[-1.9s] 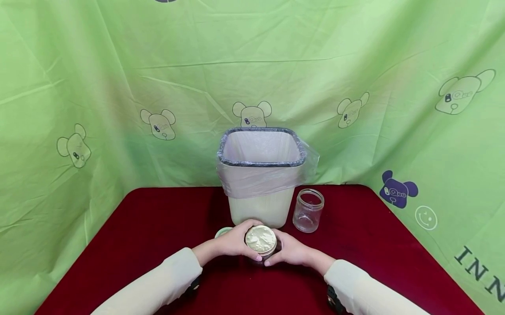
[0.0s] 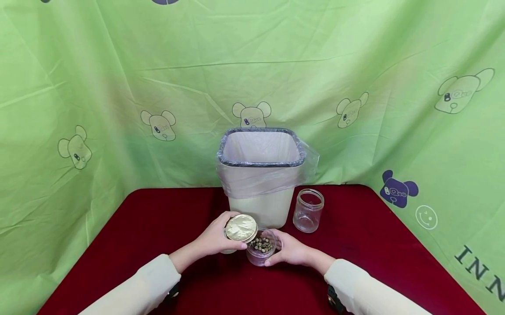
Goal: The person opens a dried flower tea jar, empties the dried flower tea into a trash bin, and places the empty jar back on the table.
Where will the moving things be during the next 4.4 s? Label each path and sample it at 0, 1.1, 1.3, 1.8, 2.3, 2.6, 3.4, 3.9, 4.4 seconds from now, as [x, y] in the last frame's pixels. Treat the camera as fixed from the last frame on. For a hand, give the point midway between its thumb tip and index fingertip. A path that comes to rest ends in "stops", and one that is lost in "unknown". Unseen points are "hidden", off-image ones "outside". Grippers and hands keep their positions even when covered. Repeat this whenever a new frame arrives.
gold metal jar lid: [241, 228] [216, 220] [213, 219] [212, 216] [214, 216] [214, 219] stops
left hand: [249, 232] [222, 222] [219, 221] [216, 218] [217, 220] [217, 221] [216, 223] [215, 221] [216, 205]

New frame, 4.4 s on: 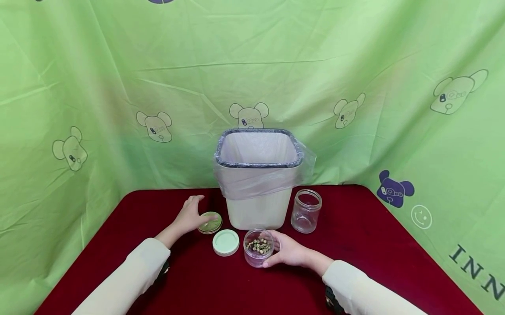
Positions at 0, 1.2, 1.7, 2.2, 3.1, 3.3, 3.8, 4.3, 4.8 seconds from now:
short clear plastic tea jar: [259, 248] [259, 248] [259, 248] [259, 248] [259, 248] [259, 248] [260, 248] [273, 233] [290, 217]
dried flower tea buds: [260, 246] [259, 246] [259, 246] [259, 246] [259, 247] [259, 247] [261, 246] [273, 232] [290, 216]
left hand: [213, 206] [215, 157] [219, 144] [225, 143] stops

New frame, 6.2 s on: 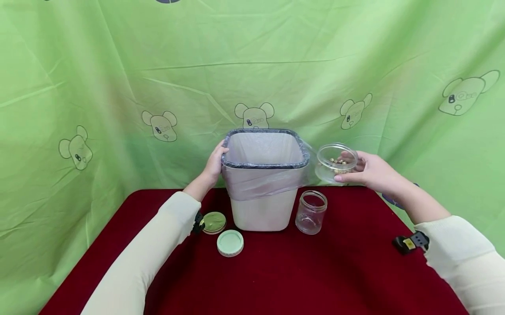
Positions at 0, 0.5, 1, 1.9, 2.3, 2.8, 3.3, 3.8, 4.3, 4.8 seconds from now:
short clear plastic tea jar: [336, 164] [333, 145] [321, 131] [298, 126] [292, 127] [287, 128] [282, 130] stops
dried flower tea buds: [339, 164] [336, 146] [323, 132] [300, 133] [295, 134] [289, 137] [285, 139] [282, 142] [282, 142] hidden
right hand: [344, 166] [341, 147] [328, 137] [310, 129] [307, 129] [302, 125] [298, 122] [293, 120] [291, 119] [289, 119]

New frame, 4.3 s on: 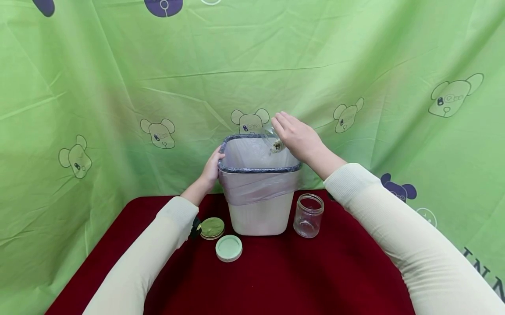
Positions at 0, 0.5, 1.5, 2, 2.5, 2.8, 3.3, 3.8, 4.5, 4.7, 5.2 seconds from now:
short clear plastic tea jar: [275, 136] [274, 137] [271, 136] [268, 135] [265, 135] [265, 135] [264, 134] [264, 134] [263, 134] [263, 134] [267, 135]
right hand: [285, 123] [283, 123] [275, 126] [269, 130] [261, 137] [261, 137] [261, 138] [261, 138] [262, 138] [262, 138] [267, 134]

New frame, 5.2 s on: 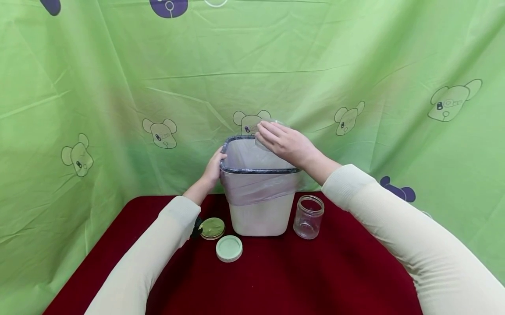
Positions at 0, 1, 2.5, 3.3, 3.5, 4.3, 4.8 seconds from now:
short clear plastic tea jar: [270, 136] [272, 136] [312, 129] [319, 152] [320, 159] [308, 193] [299, 212]
right hand: [269, 135] [287, 126] [319, 131] [326, 153] [326, 162] [316, 195] [306, 214]

